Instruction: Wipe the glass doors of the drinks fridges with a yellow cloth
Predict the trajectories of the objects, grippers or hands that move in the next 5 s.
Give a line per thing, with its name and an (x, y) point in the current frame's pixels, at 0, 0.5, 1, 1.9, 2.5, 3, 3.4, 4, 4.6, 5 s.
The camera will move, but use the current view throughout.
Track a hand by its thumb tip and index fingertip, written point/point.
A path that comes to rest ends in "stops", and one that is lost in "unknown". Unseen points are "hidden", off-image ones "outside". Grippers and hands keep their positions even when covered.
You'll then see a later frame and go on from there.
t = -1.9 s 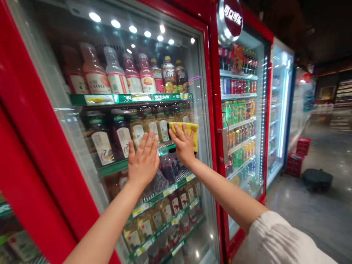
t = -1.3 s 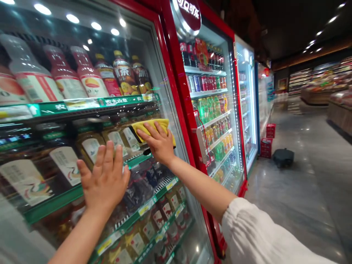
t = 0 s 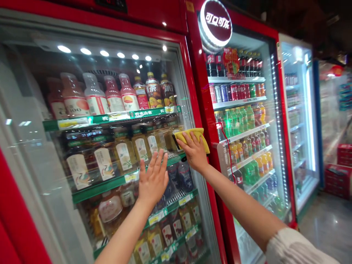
yellow cleaning cloth: (192, 141) (201, 136) (199, 128) (203, 153) (181, 156) (176, 161) (180, 162) (149, 170) (152, 176) (159, 180)
left hand: (167, 172)/(168, 155) (174, 169)/(175, 152) (178, 171)/(178, 153) (165, 191)/(161, 173) (150, 195)/(144, 177) (137, 207)/(132, 188) (122, 214)/(117, 193) (115, 216)/(108, 194) (104, 223)/(96, 200) (108, 222)/(101, 198)
right hand: (187, 147)/(177, 138) (196, 140)/(189, 129) (197, 136)/(189, 126) (192, 162)/(185, 153) (170, 165)/(163, 155) (166, 169)/(159, 158) (168, 166)/(165, 154) (139, 181)/(127, 170) (141, 183)/(126, 176) (150, 188)/(135, 182)

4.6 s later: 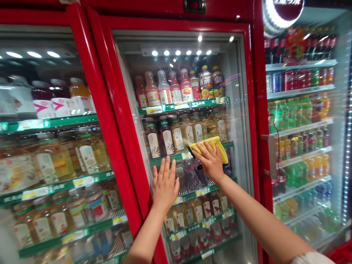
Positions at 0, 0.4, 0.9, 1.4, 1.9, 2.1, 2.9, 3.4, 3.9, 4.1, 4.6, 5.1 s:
yellow cleaning cloth: (209, 150) (214, 154) (203, 160) (201, 163) (190, 167) (186, 157) (169, 182) (155, 162) (158, 174) (163, 189) (166, 188) (165, 198)
left hand: (177, 176)/(175, 159) (179, 177)/(177, 159) (172, 182)/(174, 165) (165, 185)/(166, 167) (154, 193)/(152, 176) (150, 196)/(143, 179) (146, 208)/(138, 189) (144, 210)/(138, 190) (148, 214)/(141, 195) (150, 221)/(140, 201) (153, 219)/(142, 196) (154, 223)/(147, 200)
right hand: (200, 154)/(189, 147) (205, 160)/(195, 153) (195, 169)/(185, 164) (191, 171)/(181, 167) (181, 178)/(170, 175) (175, 166)/(167, 159) (161, 188)/(148, 183) (144, 172)/(131, 166) (150, 185)/(134, 181) (154, 202)/(141, 198) (156, 203)/(144, 202) (160, 211)/(147, 208)

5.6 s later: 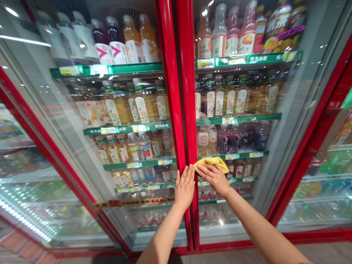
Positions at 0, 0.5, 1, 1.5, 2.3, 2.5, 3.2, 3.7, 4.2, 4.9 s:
yellow cleaning cloth: (211, 165) (214, 144) (213, 137) (224, 129) (241, 129) (247, 139) (271, 127) (294, 130) (298, 137) (302, 135)
left hand: (194, 181)/(195, 168) (190, 174)/(194, 161) (194, 170)/(196, 156) (196, 164)/(197, 149) (217, 156)/(218, 141) (223, 153)/(225, 138) (234, 149)/(238, 134) (244, 153)/(251, 138) (253, 157)/(259, 143) (255, 160)/(260, 146)
right hand: (205, 176)/(196, 171) (204, 154)/(195, 147) (204, 147)/(195, 140) (214, 139)/(207, 129) (232, 139)/(223, 129) (238, 145)/(229, 135) (258, 137)/(254, 125) (277, 141)/(281, 125) (285, 145)/(287, 129) (286, 145)/(295, 131)

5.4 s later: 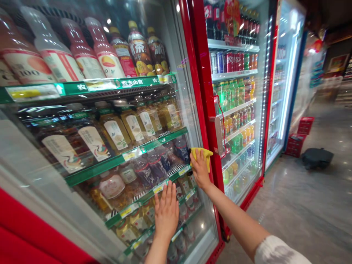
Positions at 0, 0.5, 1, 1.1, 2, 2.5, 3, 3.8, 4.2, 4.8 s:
yellow cleaning cloth: (201, 157) (192, 168) (193, 170) (192, 166) (166, 188) (140, 214) (134, 234) (100, 250) (132, 252) (146, 225)
left hand: (178, 200)/(174, 185) (169, 205)/(164, 190) (160, 214)/(155, 198) (158, 216)/(153, 200) (120, 256)/(120, 233) outside outside outside outside outside
right hand: (196, 168)/(191, 157) (189, 176)/(179, 168) (187, 178)/(177, 169) (185, 177)/(178, 166) (160, 202)/(147, 190) (137, 231)/(117, 227) (128, 254)/(108, 255) outside outside (144, 250)/(124, 253)

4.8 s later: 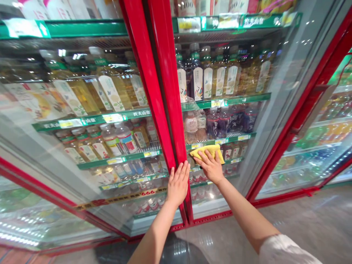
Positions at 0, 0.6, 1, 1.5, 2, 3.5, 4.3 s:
yellow cleaning cloth: (208, 153) (227, 161) (242, 153) (254, 153) (261, 151) (269, 145) (265, 146)
left hand: (185, 180)/(189, 166) (199, 181)/(204, 167) (214, 180)/(217, 167) (227, 179)/(231, 166) (233, 165)/(241, 157) stops
right hand: (203, 166)/(194, 160) (220, 168)/(213, 159) (231, 162)/(225, 151) (245, 161)/(243, 149) (254, 157)/(254, 147) (262, 148)/(262, 141) (253, 148)/(254, 141)

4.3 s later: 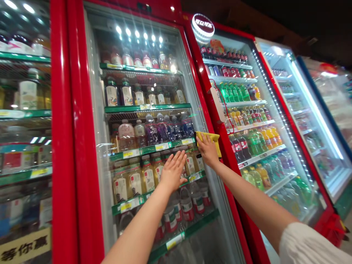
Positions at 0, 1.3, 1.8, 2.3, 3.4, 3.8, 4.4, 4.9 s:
yellow cleaning cloth: (208, 143) (181, 156) (183, 163) (176, 170) (157, 167) (150, 171) (131, 175) (131, 188)
left hand: (186, 181)/(187, 155) (158, 192)/(156, 166) (150, 197)/(149, 171) (142, 203)/(143, 177) (116, 226)/(119, 196) (105, 236)/(102, 203) (105, 237)/(95, 207) (104, 250)/(95, 219)
right hand: (201, 150)/(196, 140) (173, 168)/(164, 160) (177, 171)/(165, 163) (172, 179)/(157, 173) (149, 179)/(137, 170) (143, 184)/(125, 179) (123, 192)/(104, 184) (118, 209)/(98, 204)

